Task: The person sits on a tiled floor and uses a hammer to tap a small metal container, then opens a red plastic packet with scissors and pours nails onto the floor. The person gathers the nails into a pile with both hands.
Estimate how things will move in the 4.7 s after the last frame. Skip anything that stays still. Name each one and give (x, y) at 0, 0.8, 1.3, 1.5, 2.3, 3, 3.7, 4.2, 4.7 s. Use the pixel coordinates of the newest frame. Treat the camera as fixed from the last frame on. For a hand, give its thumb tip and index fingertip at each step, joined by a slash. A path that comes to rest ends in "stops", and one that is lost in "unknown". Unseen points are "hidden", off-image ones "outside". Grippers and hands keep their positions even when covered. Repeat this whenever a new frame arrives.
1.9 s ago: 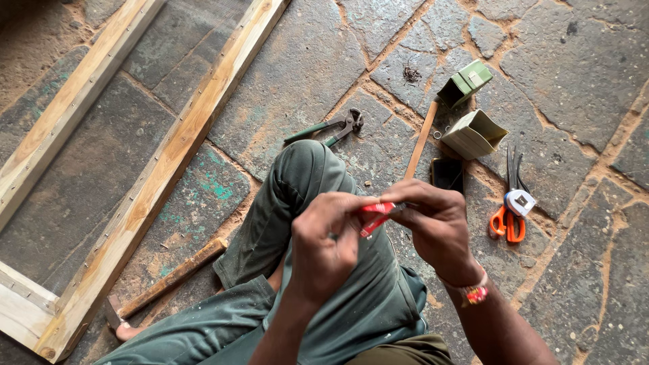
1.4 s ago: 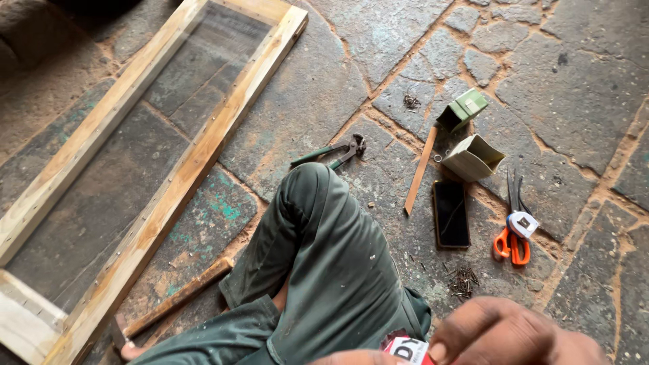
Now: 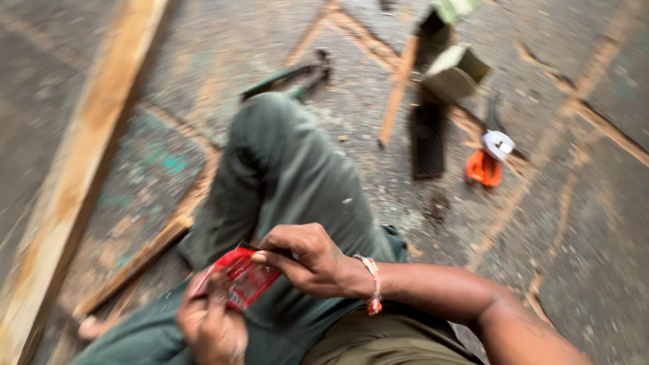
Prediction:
red plastic packet: (241, 277) (277, 227) (243, 223) (213, 218) (200, 240) (215, 257) (233, 260) (264, 244) (238, 239)
orange-handled scissors: (485, 157) (484, 145) (514, 148) (422, 174) (314, 238) (315, 234) (314, 226) (352, 194) (330, 224)
white and blue tape measure: (497, 144) (519, 149) (517, 171) (515, 186) stops
left hand: (213, 281)/(217, 268) (279, 227)/(264, 215) (229, 220)/(225, 218) (190, 214)/(184, 209) (181, 234)/(168, 230) (200, 246)/(184, 243) (222, 248)/(210, 241) (219, 234)/(242, 224) (220, 241)/(204, 242)
right hand: (260, 255)/(266, 252) (489, 166)/(499, 165) (508, 174)/(497, 167) (411, 227)/(400, 204) (341, 317)/(324, 268) (346, 313)/(330, 263) (333, 299)/(330, 260) (381, 279)/(344, 224) (366, 312)/(341, 255)

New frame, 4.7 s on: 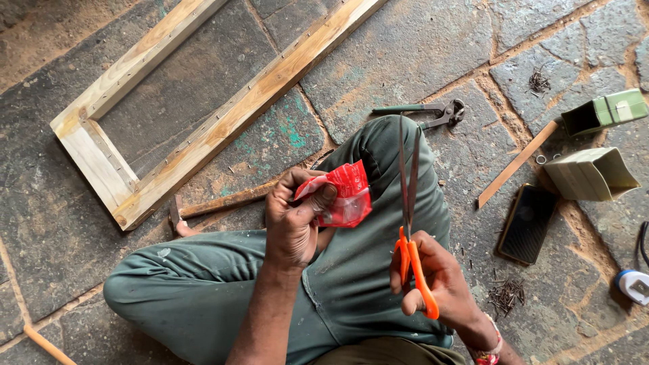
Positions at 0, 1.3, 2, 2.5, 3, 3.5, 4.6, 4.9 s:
red plastic packet: (340, 196) (306, 212) (318, 202) (329, 179) (318, 188) (319, 192) (322, 201) (327, 204)
orange-handled scissors: (408, 228) (445, 254) (416, 249) (388, 241) (378, 249) (378, 253) (389, 268) (389, 268)
left hand: (328, 190)/(318, 187) (300, 194)/(302, 216) (301, 176)/(326, 184) (319, 193)/(318, 183) (311, 192)/(311, 183) (313, 198)/(311, 192) (314, 201)/(309, 192) (321, 204)/(314, 197)
right hand: (410, 311)/(405, 262) (508, 322)/(474, 240) (489, 309)/(441, 279) (446, 289)/(398, 279) (412, 303)/(397, 296) (436, 312)/(398, 302) (420, 306)/(399, 313) (414, 310)/(397, 317)

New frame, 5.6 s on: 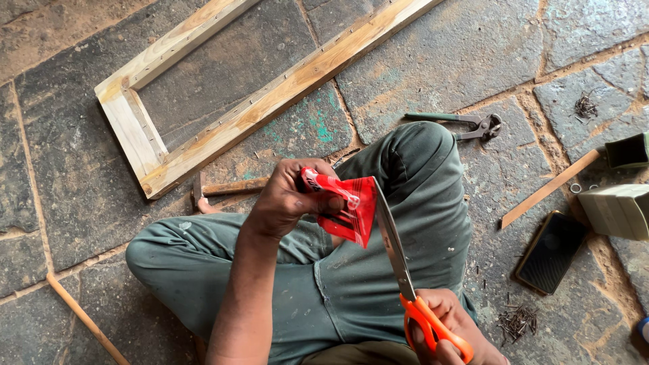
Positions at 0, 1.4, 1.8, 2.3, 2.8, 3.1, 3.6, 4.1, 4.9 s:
red plastic packet: (345, 206) (336, 196) (344, 198) (349, 210) (351, 209) (348, 209) (350, 207) (350, 200) (377, 189)
orange-handled scissors: (405, 284) (407, 285) (396, 258) (395, 248) (396, 247) (397, 246) (416, 241) (420, 262) (499, 227)
left hand: (339, 206)/(334, 190) (330, 195)/(326, 188) (340, 193)/(335, 190) (347, 203)/(340, 198) (345, 203)/(340, 197) (346, 204)/(337, 199) (342, 202)/(336, 198) (331, 191)/(338, 186) (369, 187)/(371, 183)
right hand: (410, 332)/(413, 331) (444, 331)/(409, 328) (387, 345)/(400, 300) (371, 328)/(400, 293) (372, 327)/(401, 291) (368, 319)/(404, 287) (387, 315)/(412, 281) (434, 351)/(409, 292) (466, 234)/(496, 258)

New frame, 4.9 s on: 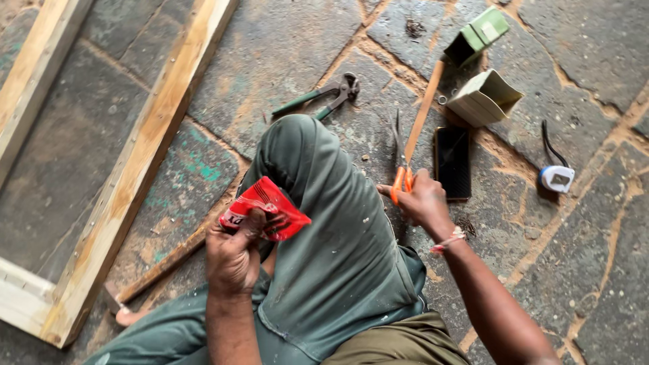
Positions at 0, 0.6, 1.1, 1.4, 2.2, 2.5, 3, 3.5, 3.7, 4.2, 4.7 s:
red plastic packet: (267, 210) (298, 202) (313, 193) (320, 196) (277, 207) (284, 215) (270, 208) (276, 203) (272, 216) (294, 199) (330, 97)
orange-handled scissors: (402, 164) (410, 137) (418, 132) stops
left hand: (257, 214)/(258, 207) (295, 205)/(296, 201) (309, 193)/(312, 190) (311, 196)/(314, 190) (252, 182)/(274, 177) (247, 179)/(272, 178) (238, 180)/(263, 180) (235, 184)/(259, 184) (240, 178)/(264, 192) (262, 173)/(277, 169) (284, 95)/(310, 84)
right hand: (379, 187)/(414, 191) (396, 164)/(417, 157) (364, 182)/(345, 174) (353, 201)/(335, 191) (302, 224)/(294, 211) (291, 236)/(297, 218) (275, 233)/(269, 218) (288, 217)/(288, 202) (290, 233)/(275, 228) (301, 227)/(292, 206) (404, 69)/(396, 53)

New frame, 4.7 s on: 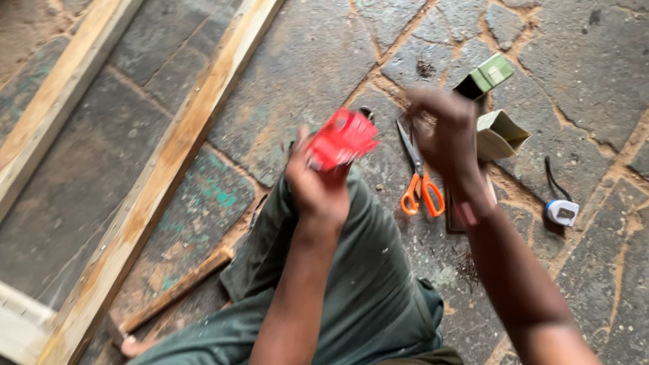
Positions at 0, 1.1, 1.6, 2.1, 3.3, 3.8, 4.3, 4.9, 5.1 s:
red plastic packet: (343, 139) (351, 70) (364, 71) (348, 79) (349, 92) stops
left hand: (300, 135)/(325, 125) (343, 91)/(344, 95) (347, 92)/(347, 94) (337, 64)/(330, 63) (309, 77)/(333, 87) (308, 78)/(334, 88) (313, 76)/(335, 86) stops
right hand: (412, 119)/(406, 104) (416, 57)/(420, 49) (429, 32)/(427, 36) (363, 84)/(354, 79) (424, 75)/(419, 72) (423, 73)/(417, 70) (424, 76)/(423, 64) (427, 72)/(425, 71) (429, 70)/(426, 69)

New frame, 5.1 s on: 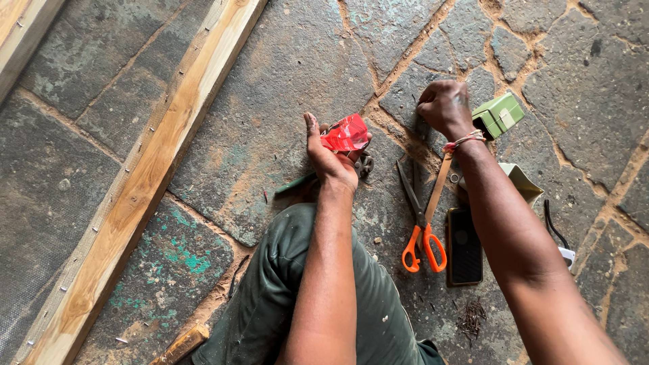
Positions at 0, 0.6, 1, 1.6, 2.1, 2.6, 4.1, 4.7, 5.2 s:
red plastic packet: (346, 135) (348, 134) (344, 134) (350, 136) (298, 148) (298, 147) (312, 139) stops
left hand: (303, 116)/(325, 123) (306, 116)/(329, 123) (305, 117)/(341, 115) (307, 123)/(330, 126) (251, 152)/(273, 137) (253, 151)/(275, 138) (269, 140)/(279, 132) (269, 139)/(282, 130) (269, 135)/(288, 129)
right hand: (425, 101)/(422, 100) (425, 93)/(424, 87) (359, 129)/(352, 123) (380, 104)/(377, 96) (310, 96)/(316, 95) (298, 83)/(304, 78) (427, 104)/(420, 99) (426, 110)/(418, 95) (421, 111)/(419, 104)

